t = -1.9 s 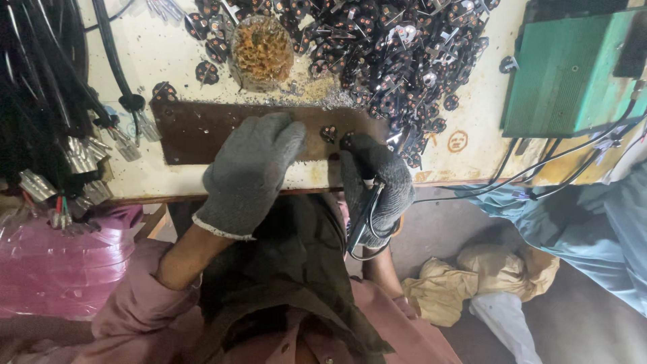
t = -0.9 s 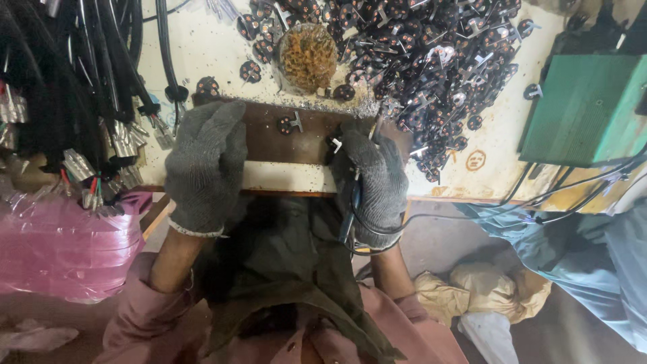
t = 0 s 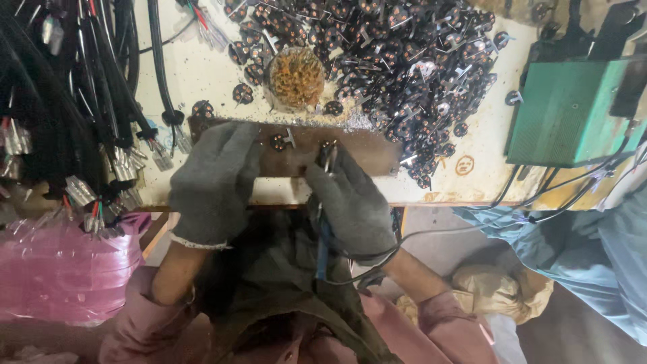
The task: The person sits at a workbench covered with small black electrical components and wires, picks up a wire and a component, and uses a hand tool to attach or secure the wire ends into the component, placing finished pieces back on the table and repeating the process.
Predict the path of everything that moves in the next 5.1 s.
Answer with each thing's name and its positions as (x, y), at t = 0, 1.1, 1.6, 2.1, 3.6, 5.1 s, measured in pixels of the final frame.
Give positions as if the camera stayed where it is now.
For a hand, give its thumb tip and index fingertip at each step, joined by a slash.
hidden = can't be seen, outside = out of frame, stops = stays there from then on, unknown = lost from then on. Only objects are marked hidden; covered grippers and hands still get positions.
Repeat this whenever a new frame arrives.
blue-handled soldering iron: (323, 217) (337, 200) (359, 198) (387, 199) (345, 235) (368, 214)
right hand: (316, 185)/(309, 161) (327, 162)/(329, 150) (334, 170)/(353, 152) (367, 156)/(365, 145) (328, 195)/(326, 188) (322, 198)/(330, 185)

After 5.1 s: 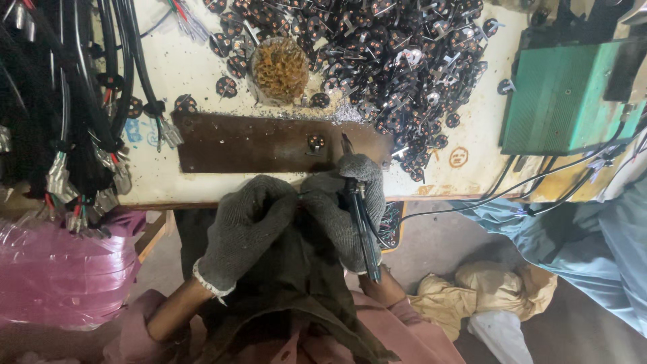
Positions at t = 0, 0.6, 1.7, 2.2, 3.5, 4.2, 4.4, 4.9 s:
blue-handled soldering iron: (359, 210) (344, 195) (350, 221) (341, 226) (341, 222) (357, 195) (362, 222) (327, 187)
black cable with red and green wires: hidden (273, 102) hidden hidden hidden (291, 160) (293, 161) (288, 166)
round black component with metal tab: (316, 143) (314, 143) (295, 148) stops
left hand: (289, 203)/(289, 197) (290, 104)/(276, 99) (288, 174)/(282, 165) (294, 181)/(288, 167) (292, 175)/(291, 158) (289, 173)/(285, 165) (293, 170)/(285, 170) (300, 171)/(286, 166)
right hand: (312, 196)/(319, 182) (313, 161)/(327, 139) (319, 207)/(330, 189) (314, 212)/(320, 197) (315, 206)/(320, 193) (335, 193)/(340, 180) (345, 217)/(351, 200) (331, 151)/(336, 137)

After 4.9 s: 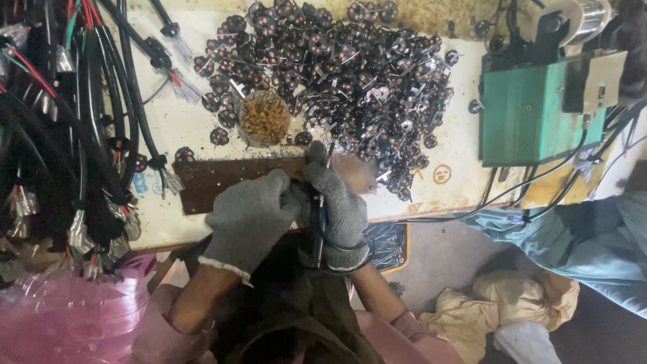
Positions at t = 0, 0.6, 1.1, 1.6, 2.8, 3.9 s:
blue-handled soldering iron: (320, 214) (347, 233) (355, 231) (337, 216) (325, 220) (325, 218)
black cable with red and green wires: (282, 198) (277, 204) (283, 206) (265, 183) (287, 203) (286, 187)
round black component with metal tab: (279, 187) (279, 187) (279, 187) (279, 187) (291, 190) (293, 188)
left hand: (294, 201)/(281, 197) (277, 212)/(272, 195) (277, 215)/(278, 212) (271, 206)/(271, 199) (286, 219)/(291, 213) (281, 195)/(279, 186)
right hand: (321, 180)/(325, 166) (300, 204)/(308, 198) (304, 208)/(308, 200) (299, 210)/(307, 189) (304, 198)/(309, 175) (300, 188)/(307, 166)

